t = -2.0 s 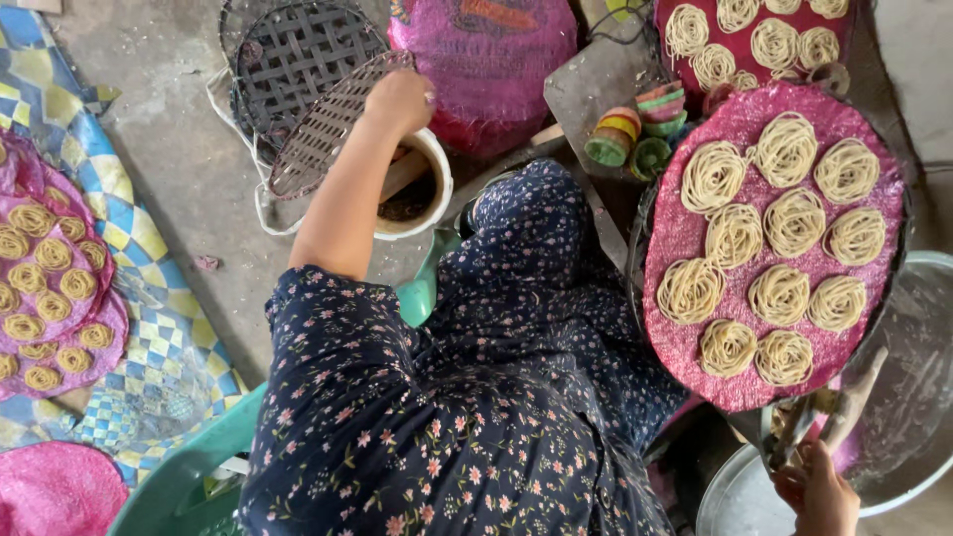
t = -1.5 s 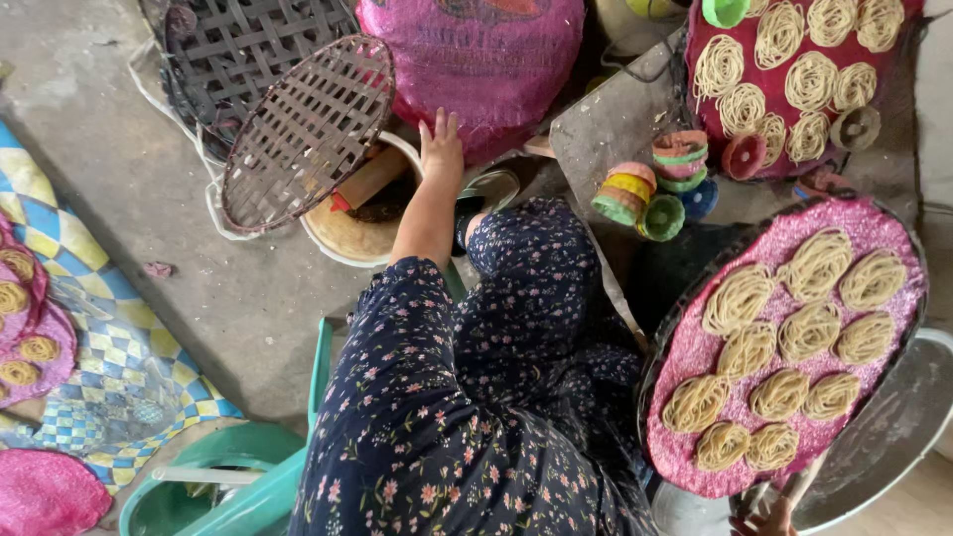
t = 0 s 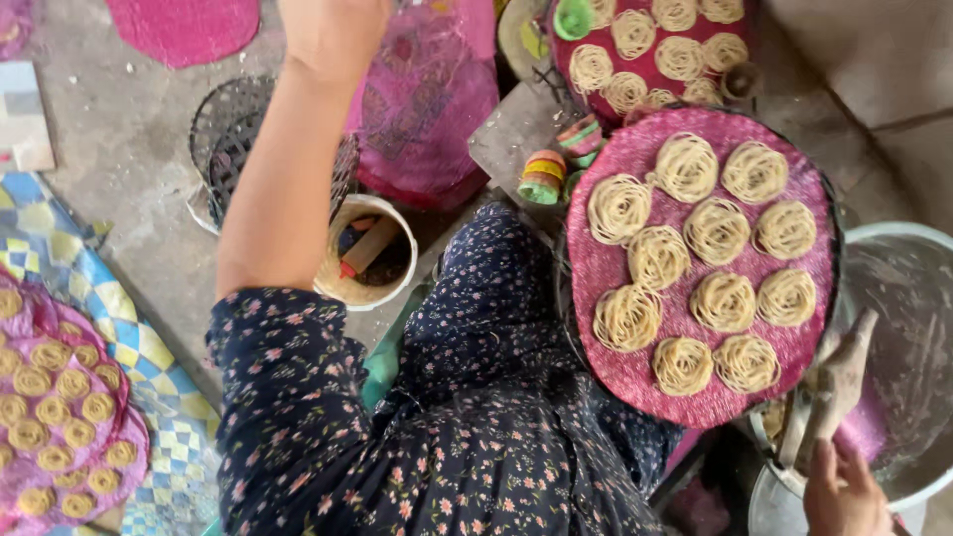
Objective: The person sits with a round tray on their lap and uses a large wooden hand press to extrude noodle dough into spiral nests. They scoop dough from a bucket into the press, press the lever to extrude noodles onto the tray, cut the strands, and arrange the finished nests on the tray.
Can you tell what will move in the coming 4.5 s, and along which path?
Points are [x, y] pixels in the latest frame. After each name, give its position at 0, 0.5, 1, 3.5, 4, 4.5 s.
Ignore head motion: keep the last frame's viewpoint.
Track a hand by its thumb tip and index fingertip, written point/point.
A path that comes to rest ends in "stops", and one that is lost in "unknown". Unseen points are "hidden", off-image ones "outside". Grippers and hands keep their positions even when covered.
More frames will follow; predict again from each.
round pink printed sack sheet: hidden hidden [764, 240] [701, 253] stops
wooden press half with barrel: [797, 421] hidden hidden [720, 313] [723, 329] [701, 328]
wooden press half with plunger: [840, 380] [878, 367] hidden [772, 318] [777, 354] [753, 357]
right hand: [823, 442]/[847, 445] [722, 325]/[886, 301] [883, 254]/[878, 266] [795, 419]/[735, 428] [812, 473]/[771, 459] [775, 462]/[759, 428]

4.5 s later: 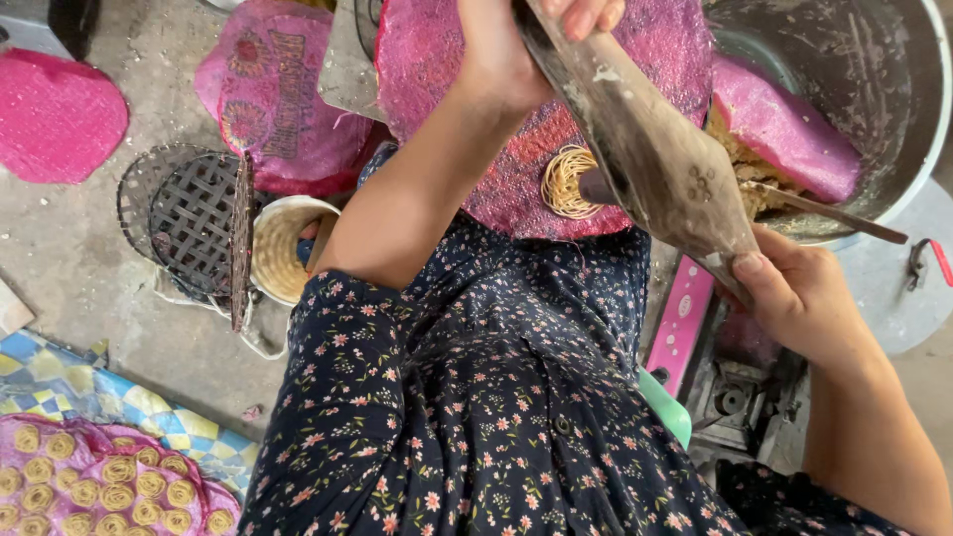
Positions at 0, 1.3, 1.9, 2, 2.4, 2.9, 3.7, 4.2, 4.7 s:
wooden press half with barrel: [608, 164] [658, 146] [718, 176] [695, 164] [676, 139] [667, 15] [609, 42] [592, 57] [599, 51]
wooden press half with plunger: [667, 164] [718, 158] [732, 205] [849, 174] outside [811, 145] [749, 148] [744, 151] [754, 145]
long wooden spatula: [826, 213] [826, 213] [826, 213] [826, 213] [826, 213] [752, 227] [742, 276] [729, 274] [724, 263]
left hand: outside/[546, 13] [604, 153]/[619, 93] [658, 192]/[659, 159] [650, 186]/[652, 161] [702, 191]/[763, 126] [706, 78]/[749, 2] [643, 118]/[699, 37] [640, 121]/[682, 53] [649, 120]/[696, 50]
right hand: [747, 256]/[727, 234] [744, 259]/[707, 245] [736, 195]/[787, 135] [801, 199]/[880, 115] outside [739, 221]/[739, 228] [707, 265]/[705, 266] [707, 269]/[713, 276] [715, 264]/[714, 268]

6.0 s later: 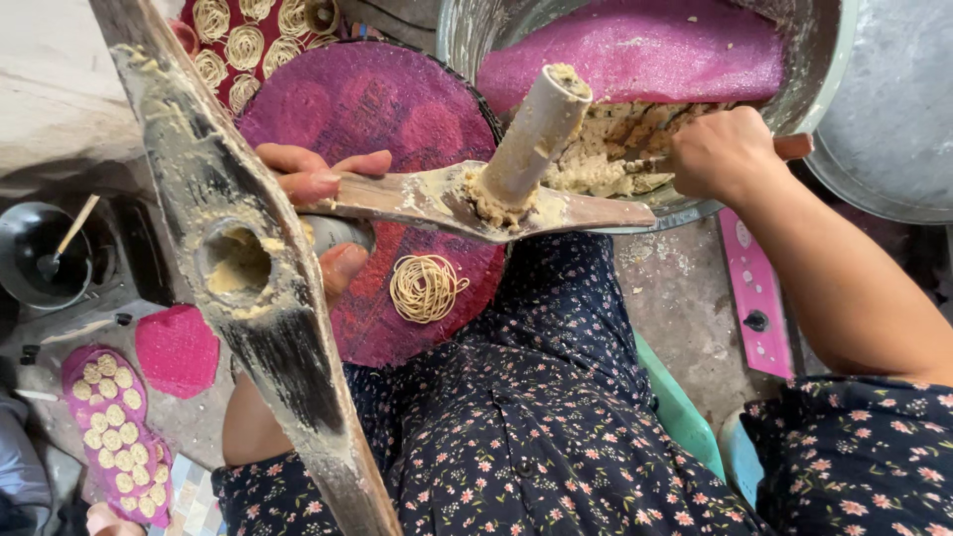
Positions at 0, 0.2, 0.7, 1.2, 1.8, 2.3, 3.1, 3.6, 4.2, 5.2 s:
wooden press half with barrel: [238, 265] [235, 272] [240, 270] [454, 193] [569, 126] [550, 72] [530, 92] [531, 76] [531, 81] [568, 40]
wooden press half with plunger: [499, 199] [492, 201] [493, 206] [530, 266] [533, 211] [561, 192] [566, 212] [579, 206] [568, 215] [632, 175]
long wooden spatula: [715, 156] [709, 172] [644, 188] [752, 118] outside outside outside outside outside [631, 49]
lump of noodle dough: [593, 173] [593, 173] [564, 179] [637, 96] [600, 77] [531, 42] [541, 60] [538, 29] [530, 36] outside
left hand: [365, 240]/[325, 185] [365, 245]/[321, 191] [366, 252]/[326, 193] [484, 217]/[485, 173] [553, 123]/[549, 92] [545, 85]/[545, 65] [539, 90]/[546, 68] [540, 66]/[536, 28] [535, 76]/[536, 53] [572, 51]/[564, 36]
right hand: [697, 165]/[711, 174] [690, 175]/[702, 181] [626, 191]/[633, 189] [798, 135]/[782, 111] [837, 17]/outside outside outside [749, 13]/outside outside [670, 99]/[668, 68]

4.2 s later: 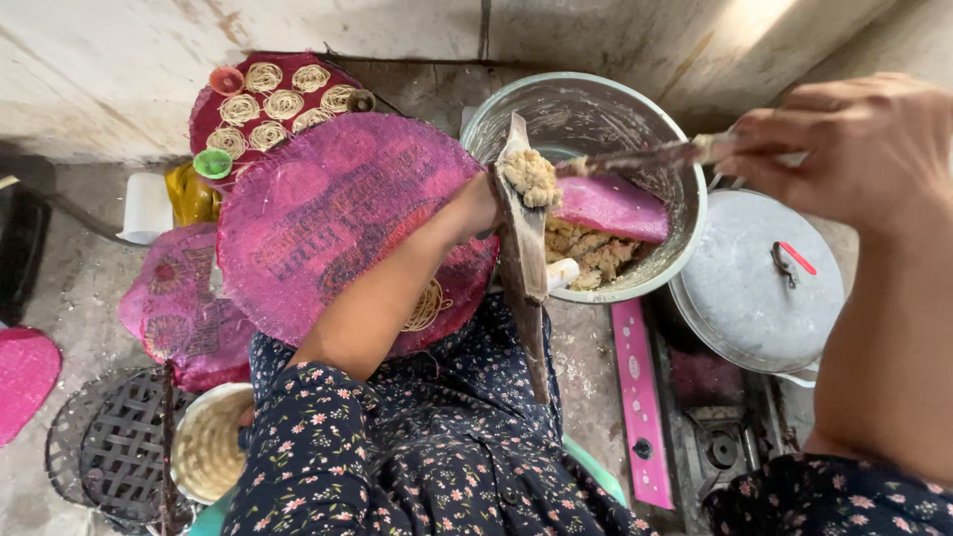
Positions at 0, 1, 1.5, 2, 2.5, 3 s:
wooden press half with barrel: [523, 205] [550, 190] [547, 189] [560, 189] [527, 169] [395, 173]
wooden press half with plunger: [530, 313] [580, 295] [561, 294] [553, 280] [544, 267] [515, 296]
long wooden spatula: [692, 152] [604, 199] [638, 196] [644, 208] [652, 222] [658, 277]
lump of noodle dough: [529, 177] [558, 161] [552, 161] [595, 146] [616, 170] hidden
left hand: [528, 202]/[529, 190] [553, 197]/[547, 187] [539, 191]/[534, 183] [549, 194]/[544, 188] [525, 180]/[516, 162] [475, 215]/[475, 154]
right hand: [700, 159]/[723, 137] [623, 238]/[622, 220] [655, 230]/[664, 211] [640, 227]/[652, 208] [661, 252]/[663, 236] [587, 273]/[496, 268]

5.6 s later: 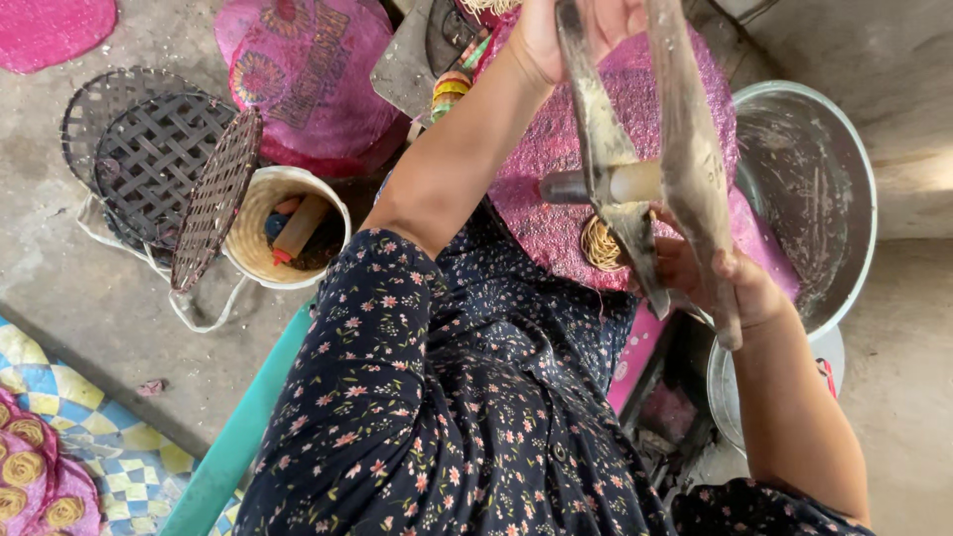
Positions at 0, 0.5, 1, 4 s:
wooden press half with barrel: [608, 176] [612, 195] [599, 195] [639, 170]
wooden press half with plunger: [692, 171] [699, 204] [679, 213] [699, 208]
right hand: [729, 271]/[654, 217] [734, 320]/[693, 242] [716, 333]/[675, 235] [720, 313]/[712, 246]

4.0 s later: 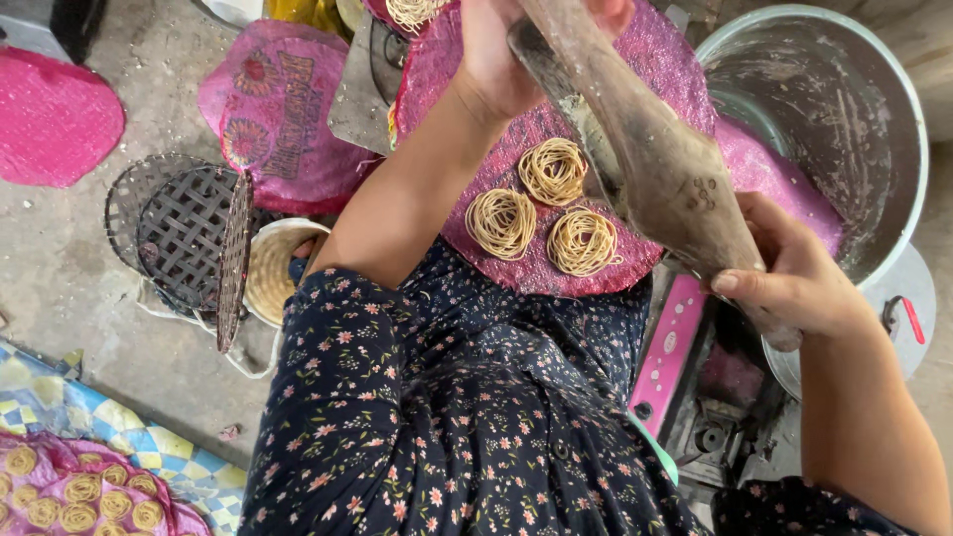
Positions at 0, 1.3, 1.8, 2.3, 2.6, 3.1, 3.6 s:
wooden press half with barrel: [596, 149] [639, 148] [659, 162] [654, 170] [670, 202] [687, 170] [742, 195]
wooden press half with plunger: [670, 176] [696, 157] [713, 169] [702, 179] [726, 205] [737, 174] [788, 208]
right hand: [721, 282]/[707, 205] [739, 230]/[715, 196] [765, 249]/[743, 220] [749, 262]/[739, 223] [763, 291]/[754, 244] [755, 270]/[761, 222] [804, 272]/[732, 249]

